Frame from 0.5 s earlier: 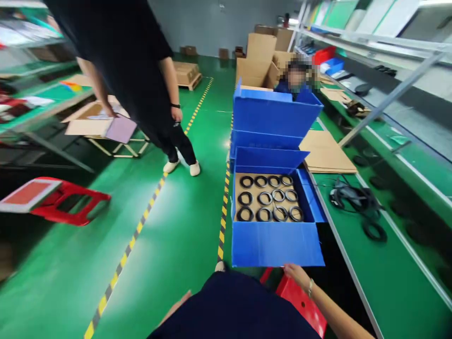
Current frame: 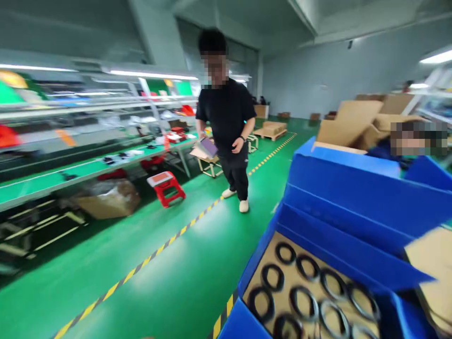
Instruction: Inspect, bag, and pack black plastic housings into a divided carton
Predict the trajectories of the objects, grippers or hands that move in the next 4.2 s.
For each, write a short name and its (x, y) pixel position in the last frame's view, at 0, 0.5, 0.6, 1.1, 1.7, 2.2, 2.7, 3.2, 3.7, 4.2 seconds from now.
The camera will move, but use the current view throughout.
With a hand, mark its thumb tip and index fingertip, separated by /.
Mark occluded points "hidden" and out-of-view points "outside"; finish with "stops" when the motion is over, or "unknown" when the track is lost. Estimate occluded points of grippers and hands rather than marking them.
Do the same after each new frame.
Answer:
bunch of black plastic rings: (272, 277) (272, 277) (272, 277) (272, 277) (274, 263) (272, 271) (287, 292) hidden hidden hidden
bunch of black plastic rings: (302, 317) (302, 317) (302, 317) (302, 317) (298, 324) (294, 328) hidden hidden hidden hidden

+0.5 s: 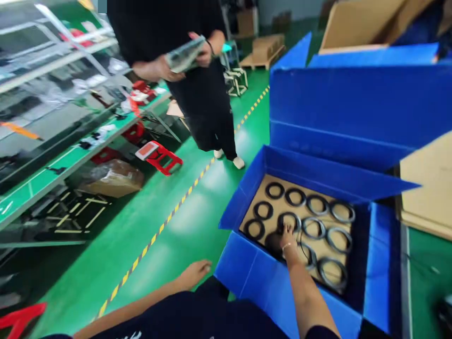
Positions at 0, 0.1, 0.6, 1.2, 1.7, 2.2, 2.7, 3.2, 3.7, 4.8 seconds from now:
bunch of black plastic rings: (263, 210) (263, 210) (263, 210) (268, 203) (266, 209) (275, 223) outside outside stops
bunch of black plastic rings: (290, 237) (290, 237) (290, 237) (286, 241) (278, 246) outside outside hidden hidden outside
pair of black plastic rings: (306, 201) (306, 201) (306, 201) (306, 201) (306, 201) (306, 201) (306, 201) (306, 201) (306, 201) (308, 224)
pair of black plastic rings: (326, 234) (326, 234) (326, 234) (326, 234) (326, 234) (326, 234) (326, 234) (326, 234) (326, 234) outside
left hand: (213, 263)/(213, 259) (227, 257)/(232, 254) (262, 219)/(272, 211) (271, 214)/(279, 200) (271, 213)/(272, 208) (280, 232)/(282, 231) outside outside (301, 216)/(301, 209) (304, 229)/(307, 223)
right hand: (282, 239)/(285, 228) (283, 243)/(288, 230) (289, 240)/(288, 227) (287, 239)/(285, 230) (286, 246)/(286, 238) outside unknown

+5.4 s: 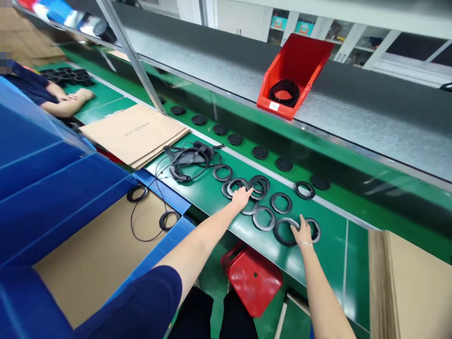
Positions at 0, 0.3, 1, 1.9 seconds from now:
black plastic ring: (137, 193) (137, 193) (137, 192) (201, 236)
black plastic ring: (169, 220) (169, 220) (170, 216) (213, 240)
left hand: (247, 194)/(253, 188) (216, 223)/(219, 213) (134, 200)/(134, 195) (205, 257)/(215, 247)
right hand: (293, 225)/(300, 217) (275, 243)/(278, 232) (151, 219)/(157, 216) (209, 240)/(212, 245)

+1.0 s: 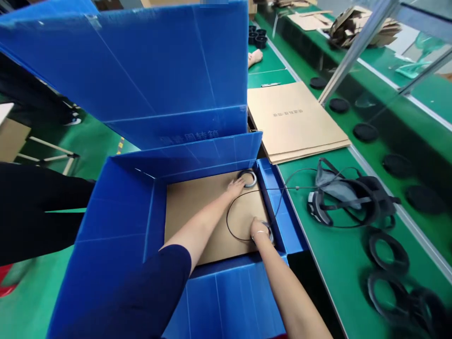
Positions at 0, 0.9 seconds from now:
black plastic ring: (246, 179) outside
black plastic ring: (263, 233) outside
left hand: (244, 191)/(246, 184) outside
right hand: (247, 223)/(252, 222) outside

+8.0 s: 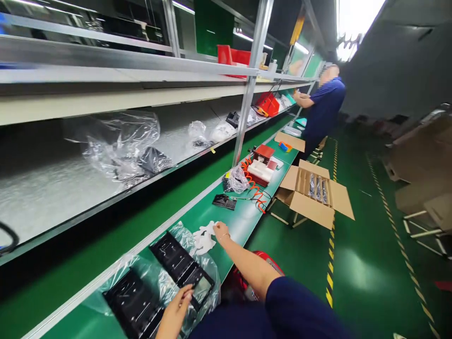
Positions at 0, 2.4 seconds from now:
left hand: (190, 296)/(192, 289) (252, 245)/(254, 248)
right hand: (212, 221)/(213, 225) (218, 208)/(214, 203)

